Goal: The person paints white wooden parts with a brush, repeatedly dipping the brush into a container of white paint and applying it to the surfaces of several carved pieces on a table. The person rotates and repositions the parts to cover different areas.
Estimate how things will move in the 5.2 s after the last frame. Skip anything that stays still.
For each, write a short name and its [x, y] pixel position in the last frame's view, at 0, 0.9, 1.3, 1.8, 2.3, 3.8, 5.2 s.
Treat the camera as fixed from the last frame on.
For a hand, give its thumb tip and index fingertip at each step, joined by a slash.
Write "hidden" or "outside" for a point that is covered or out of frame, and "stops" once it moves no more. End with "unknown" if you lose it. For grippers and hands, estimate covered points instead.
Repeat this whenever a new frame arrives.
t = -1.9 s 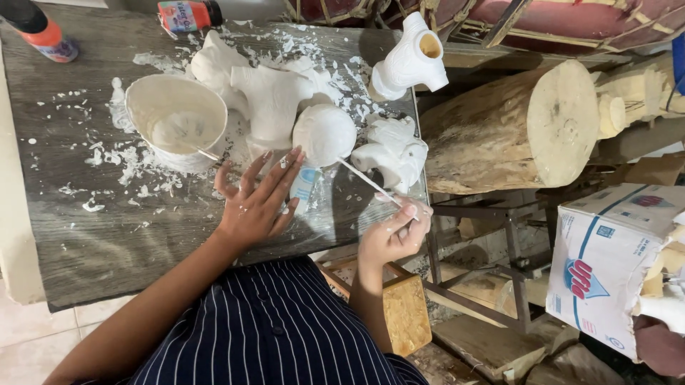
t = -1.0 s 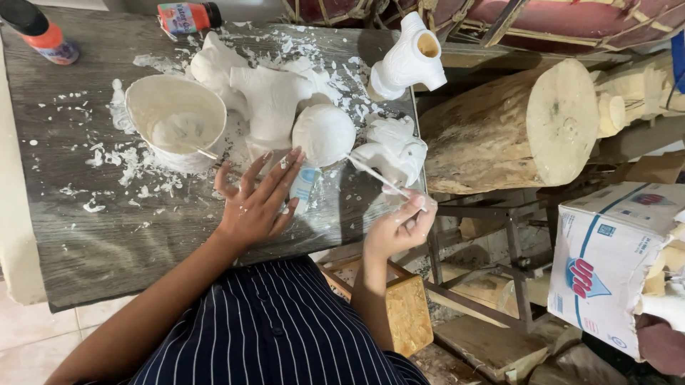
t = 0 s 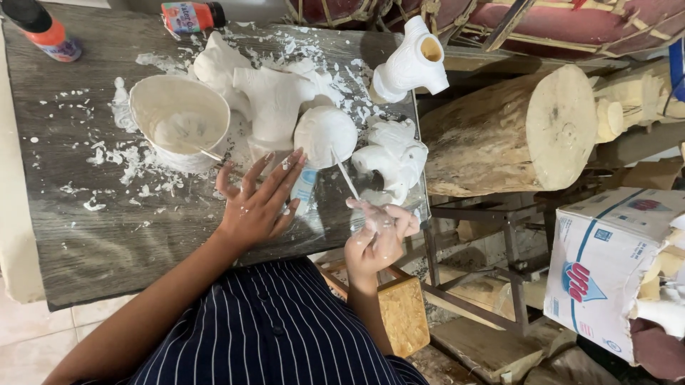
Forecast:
thin white paintbrush: [349, 181] [356, 183] [384, 160] [364, 167] [331, 171] [359, 162] [348, 170]
white plastic paint tub: [180, 121] [180, 121] [180, 121] [180, 121] [180, 121] [213, 150] [224, 149]
left hand: [296, 198]/[305, 163] [296, 196]/[303, 162] [296, 197]/[305, 162] [296, 197]/[303, 161] [295, 199]/[302, 163] [236, 162]/[164, 120] [249, 174]/[153, 124]
right hand: [367, 220]/[363, 206] [380, 209]/[372, 201] [423, 189]/[407, 185] [407, 179]/[387, 181] [358, 199]/[347, 193] [415, 202]/[396, 188] [413, 196]/[389, 185]

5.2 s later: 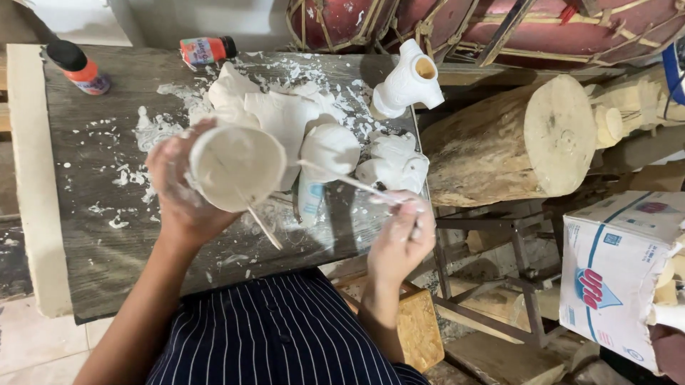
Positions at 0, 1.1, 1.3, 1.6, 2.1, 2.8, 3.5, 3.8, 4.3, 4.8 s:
thin white paintbrush: [351, 182] [379, 161] [375, 167] [359, 173] [380, 164] [379, 164] [346, 181] [375, 174] [355, 183] [380, 160]
white plastic paint tub: [237, 167] [195, 137] stops
left hand: [259, 189]/[176, 147] [308, 223]/[314, 191] [313, 217]/[318, 178] [311, 219]/[320, 179] [311, 220]/[319, 178] [310, 218]/[318, 180] stops
right hand: [413, 204]/[390, 195] [421, 182]/[403, 178] [410, 190]/[395, 187] [398, 199]/[384, 198] [417, 189]/[401, 183] [423, 173]/[400, 179] [371, 222]/[358, 206] [424, 185]/[398, 189] [364, 214]/[361, 202] [421, 177]/[396, 188]

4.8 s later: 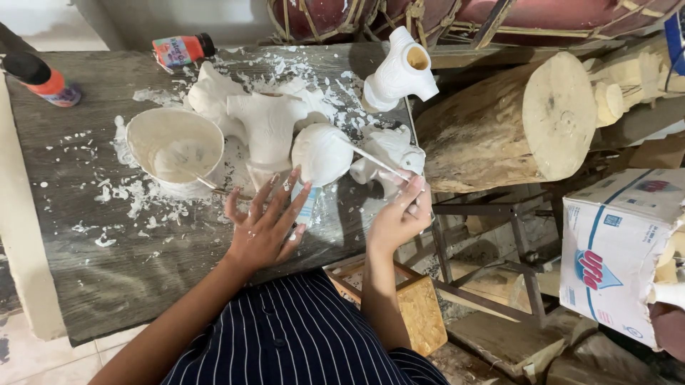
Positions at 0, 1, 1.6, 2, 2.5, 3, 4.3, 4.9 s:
thin white paintbrush: [375, 160] [345, 179] [366, 175] [378, 176] [361, 191] [355, 198] [369, 193] [381, 183]
right hand: [418, 177]/[392, 189] [361, 208]/[356, 202] [394, 193]/[377, 188] [425, 195]/[396, 202] [412, 204]/[388, 209] [388, 231]/[377, 224] [391, 218]/[381, 212] [432, 193]/[407, 199]

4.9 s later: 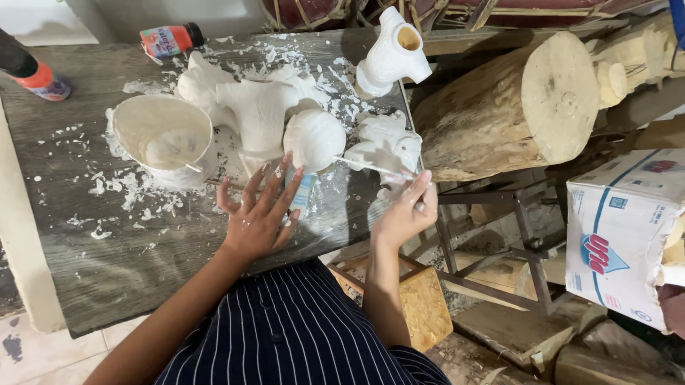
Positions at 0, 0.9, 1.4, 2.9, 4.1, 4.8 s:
thin white paintbrush: [375, 168] [363, 162] [368, 160] [366, 173] [371, 154] [362, 163]
right hand: [426, 176]/[401, 183] [408, 184]/[388, 183] [413, 172]/[392, 174] [406, 192]/[390, 189] [409, 175]/[396, 174] [391, 178]/[384, 176]

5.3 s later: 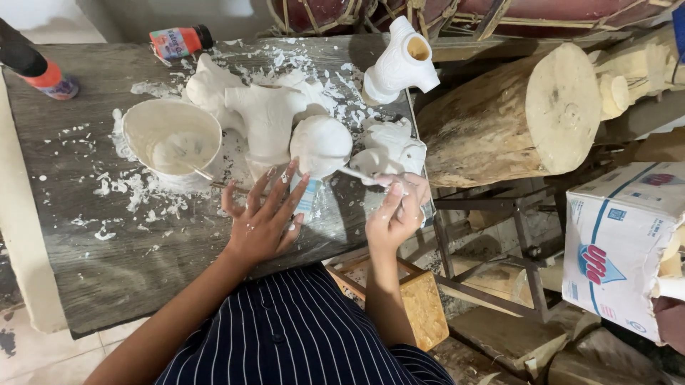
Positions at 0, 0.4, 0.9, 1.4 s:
thin white paintbrush: [362, 176] [378, 174] [367, 183] [355, 183]
right hand: [399, 184]/[382, 182] [417, 192]/[404, 193] [418, 197]/[397, 196] [404, 195]/[385, 193]

